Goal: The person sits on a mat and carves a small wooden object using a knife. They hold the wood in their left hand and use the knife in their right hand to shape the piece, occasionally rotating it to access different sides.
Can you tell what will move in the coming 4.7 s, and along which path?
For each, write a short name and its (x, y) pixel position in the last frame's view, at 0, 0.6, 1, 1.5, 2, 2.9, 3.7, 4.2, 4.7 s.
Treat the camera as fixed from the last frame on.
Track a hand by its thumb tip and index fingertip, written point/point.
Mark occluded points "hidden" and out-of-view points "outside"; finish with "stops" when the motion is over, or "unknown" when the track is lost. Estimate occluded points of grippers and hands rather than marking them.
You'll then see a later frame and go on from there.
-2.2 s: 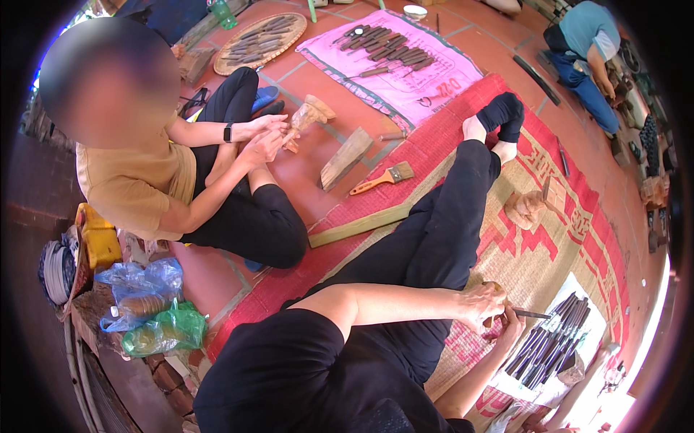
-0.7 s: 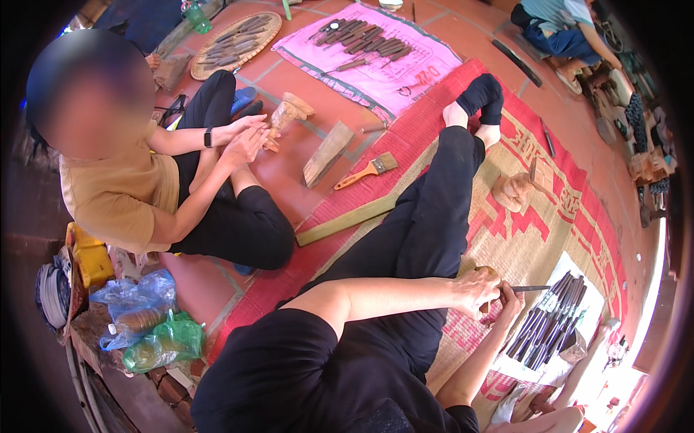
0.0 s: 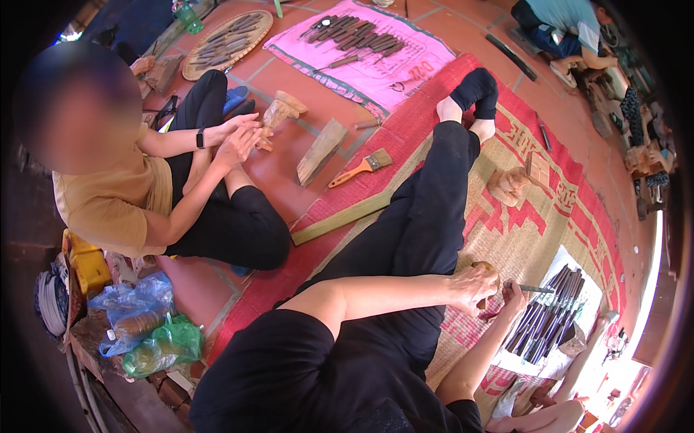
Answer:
dark metal carving knife: (529, 288) (523, 287) (523, 294) (525, 299) (525, 307) (526, 304) (516, 302) (516, 308) (511, 318)
right hand: (514, 282)/(517, 281) (505, 284)/(508, 279) (508, 286)/(512, 283) (509, 288)/(512, 287) (512, 294)/(514, 293) (512, 293)/(516, 291) (506, 292)/(509, 290) (508, 296)/(509, 296) (505, 302)/(505, 302)

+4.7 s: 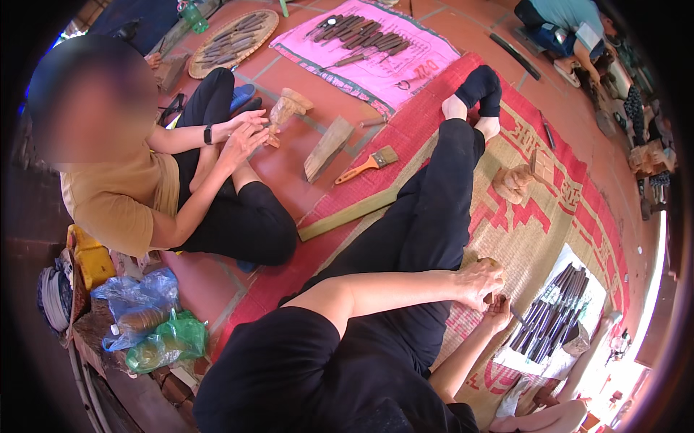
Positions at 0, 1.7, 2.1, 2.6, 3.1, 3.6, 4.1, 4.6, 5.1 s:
dark metal carving knife: (515, 314) (517, 298) (519, 296) (525, 294) (526, 288) (527, 282) (532, 282) (526, 276) (527, 275)
right hand: (508, 298)/(509, 298) (510, 287)/(510, 288) (510, 285)/(511, 283) (512, 280)/(511, 282) (510, 279)/(512, 278) (510, 276)/(513, 274) (515, 276)/(518, 275) (512, 272)/(514, 270) (510, 271)/(513, 267)

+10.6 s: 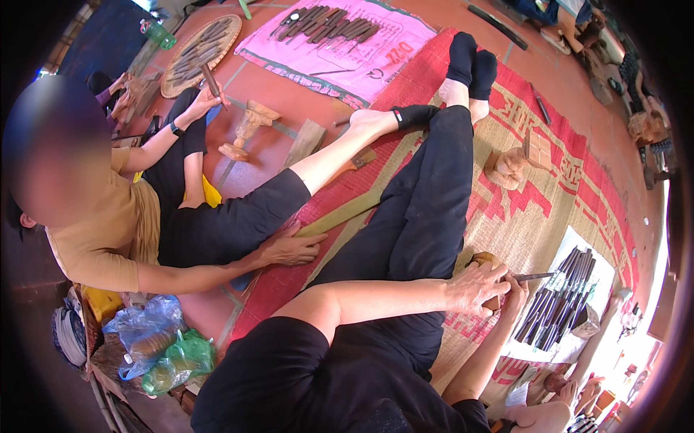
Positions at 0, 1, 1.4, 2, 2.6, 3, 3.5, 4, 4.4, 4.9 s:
dark metal carving knife: (529, 277) (528, 276) (530, 276) (531, 274) (525, 262) (527, 262) (527, 272) (530, 273) (528, 270) (533, 275)
left hand: (487, 313)/(505, 286) (481, 311)/(501, 291) (479, 306)/(497, 289) (468, 309)/(492, 293) (466, 310)/(492, 294) (468, 310)/(492, 295) (476, 309)/(497, 290) stops
right hand: (510, 276)/(513, 272) (509, 276)/(511, 273) (516, 270)/(518, 272) (511, 270)/(512, 267) (506, 262)/(507, 261) (505, 263)/(506, 260) (509, 267)/(512, 263) (513, 266)/(515, 264) (509, 266)/(511, 262) (518, 267)/(519, 267)

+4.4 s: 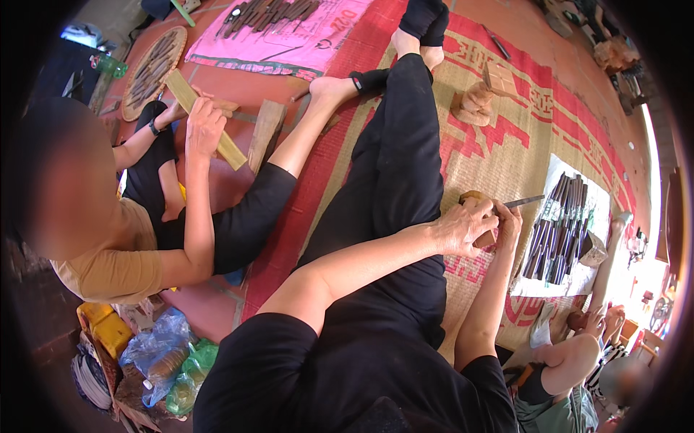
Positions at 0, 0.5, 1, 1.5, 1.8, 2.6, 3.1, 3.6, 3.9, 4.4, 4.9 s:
dark metal carving knife: (519, 202) (527, 208) (527, 214) (523, 224) (519, 222) (521, 233) (518, 222) (509, 235) (509, 231) (515, 237) (514, 225)
right hand: (499, 202)/(501, 198) (509, 203)/(510, 202) (510, 209)/(512, 206) (510, 215)/(513, 214) (502, 216)/(505, 214) (509, 219)/(510, 219) (502, 213)/(505, 217) (494, 223)/(496, 221) (495, 219)/(497, 219) (503, 222)/(505, 224) (499, 214)/(501, 214)

